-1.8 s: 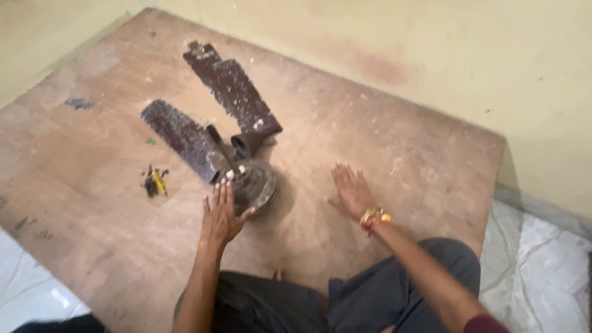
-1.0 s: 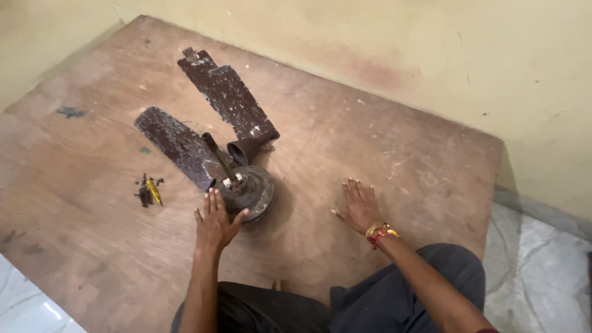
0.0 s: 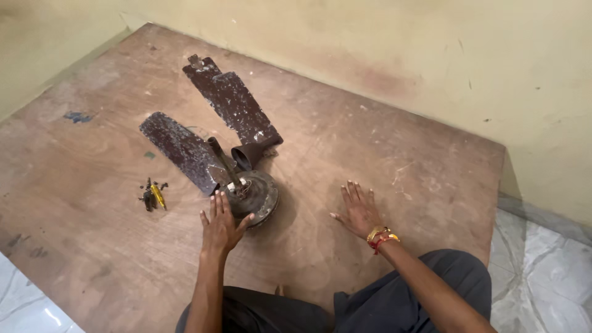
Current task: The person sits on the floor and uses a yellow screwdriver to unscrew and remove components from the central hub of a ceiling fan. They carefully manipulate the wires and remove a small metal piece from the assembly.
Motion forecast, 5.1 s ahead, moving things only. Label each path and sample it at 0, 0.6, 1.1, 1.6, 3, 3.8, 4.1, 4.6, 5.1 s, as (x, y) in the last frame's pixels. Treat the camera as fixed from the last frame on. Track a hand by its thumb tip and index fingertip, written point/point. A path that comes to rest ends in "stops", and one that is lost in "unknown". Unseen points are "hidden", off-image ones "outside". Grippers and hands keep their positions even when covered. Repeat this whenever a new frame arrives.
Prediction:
ceiling fan motor with rod and one blade: (251, 196) (260, 193) (260, 196) (259, 202) (250, 211) (248, 212) (248, 207) (245, 189) (247, 189)
left hand: (253, 216)/(219, 192) (248, 181)/(229, 161) (248, 166)/(230, 153) (241, 178)/(239, 167) (185, 197)/(184, 186) (141, 197)/(133, 189) (184, 216)/(176, 206) (241, 238)/(235, 223) (209, 190)/(203, 188)
right hand: (332, 215)/(344, 185) (304, 217)/(310, 195) (279, 203)/(278, 208) (279, 214)/(278, 216) (243, 178)/(246, 184) (255, 180)/(256, 195) (246, 167)/(252, 180) (236, 137)/(240, 150) (239, 140)/(243, 153)

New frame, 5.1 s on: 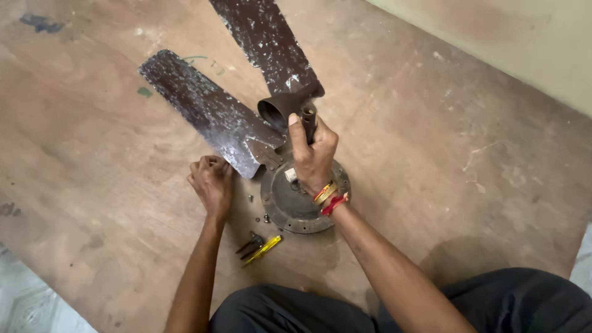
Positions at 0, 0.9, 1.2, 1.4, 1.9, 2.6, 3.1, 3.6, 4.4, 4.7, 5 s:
ceiling fan motor with rod and one blade: (302, 191) (314, 213) (326, 206) (324, 206) (323, 208) (337, 222) (338, 225) (341, 224) (330, 210) (331, 210) (322, 213)
yellow screwdriver: (264, 249) (264, 249) hidden hidden hidden (425, 302) (504, 328) stops
bunch of dark screws and metal fittings: (252, 243) (252, 243) (290, 235) (287, 234) (317, 235) (368, 237) stops
left hand: (233, 165)/(225, 160) (310, 155)/(312, 132) (318, 147)/(320, 134) (318, 145)/(320, 136) (315, 148)/(312, 141) (329, 188)/(334, 178) (327, 194)/(332, 185) (325, 212)/(333, 206) (321, 207)/(323, 197) (325, 196)/(331, 183) (327, 190)/(328, 173)
right hand: (296, 115)/(300, 135) (308, 178)/(314, 163) (251, 276)/(238, 247) (246, 267)/(234, 240) (323, 268)/(314, 243) (377, 230)/(373, 219) (346, 220)/(348, 211) (370, 208)/(375, 200) (349, 224)/(360, 211) (343, 228)/(346, 221) (324, 234)/(330, 229)

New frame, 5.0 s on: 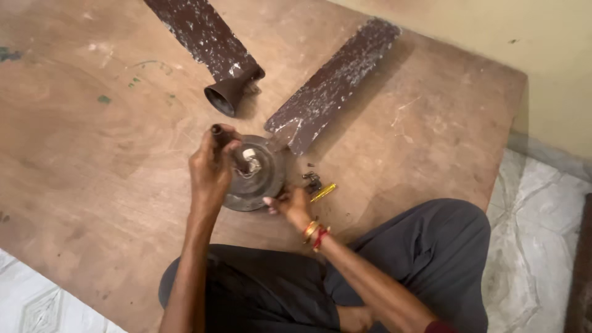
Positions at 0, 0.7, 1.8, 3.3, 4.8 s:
ceiling fan motor with rod and one blade: (251, 172) (233, 177) (233, 185) (232, 182) (231, 189)
yellow screwdriver: (323, 192) (302, 211) (244, 165) hidden (227, 174)
left hand: (235, 144)/(232, 129) (219, 146)/(219, 138) (207, 137)/(229, 145) (208, 138)/(227, 156) (207, 143)/(228, 155)
right hand: (265, 196)/(273, 192) (320, 203)/(322, 188) (266, 146)/(267, 135) (253, 152)/(249, 137) (258, 140)/(256, 132)

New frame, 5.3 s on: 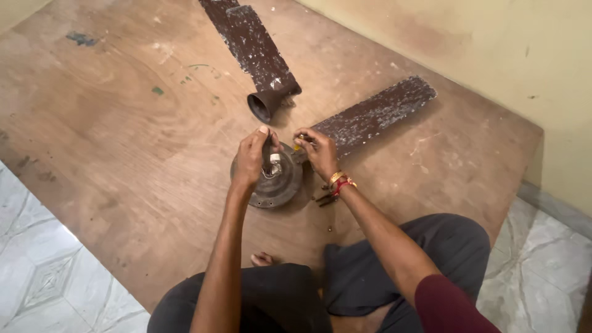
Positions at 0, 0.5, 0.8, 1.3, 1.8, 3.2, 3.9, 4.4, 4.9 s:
yellow screwdriver: (299, 144) (296, 144) (295, 146) (297, 143) (299, 141) (299, 146) (297, 147) (299, 164) (301, 180)
left hand: (262, 128)/(275, 144) (262, 127)/(275, 144) (258, 122)/(269, 144) (276, 125)/(283, 147) (258, 121)/(270, 146) (262, 123)/(266, 148) stops
right hand: (298, 141)/(298, 133) (296, 141)/(295, 134) (293, 141)/(293, 132) (290, 141)/(289, 132) (299, 135)/(294, 128) (298, 142)/(293, 134) (299, 149)/(284, 135) (314, 174)/(298, 152) (299, 215)/(306, 193)

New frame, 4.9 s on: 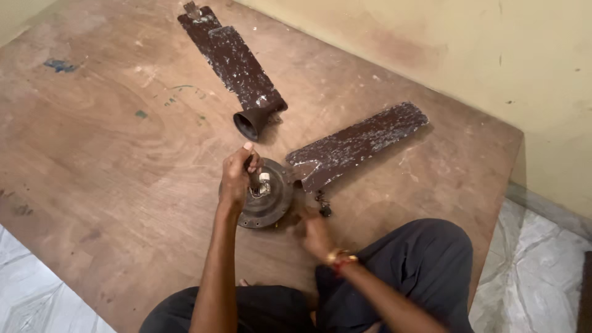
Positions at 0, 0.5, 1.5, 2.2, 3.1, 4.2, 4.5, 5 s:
yellow screwdriver: (290, 194) (292, 207) (295, 156) (294, 158) (290, 157) (284, 163) hidden hidden
right hand: (290, 231)/(296, 208) (290, 217)/(295, 211) (290, 157)/(297, 148) (287, 160)/(295, 152) (281, 162)/(285, 147) (284, 159)/(277, 143) (277, 161)/(272, 144) (274, 163)/(283, 154)

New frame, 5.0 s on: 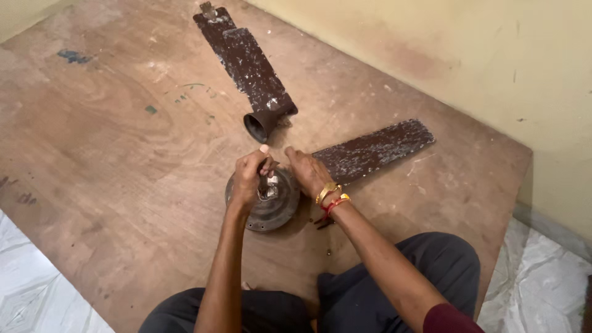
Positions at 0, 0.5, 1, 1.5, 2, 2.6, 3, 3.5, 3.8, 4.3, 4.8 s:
right hand: (285, 167)/(294, 158) (298, 170)/(291, 163) (298, 178)/(290, 169) (298, 173)/(292, 169) (298, 175)/(293, 172) (296, 174)/(290, 172) (300, 173)/(291, 172) (308, 184)/(297, 178) (310, 184)/(303, 177) (307, 184)/(300, 179) (295, 182)/(295, 181)

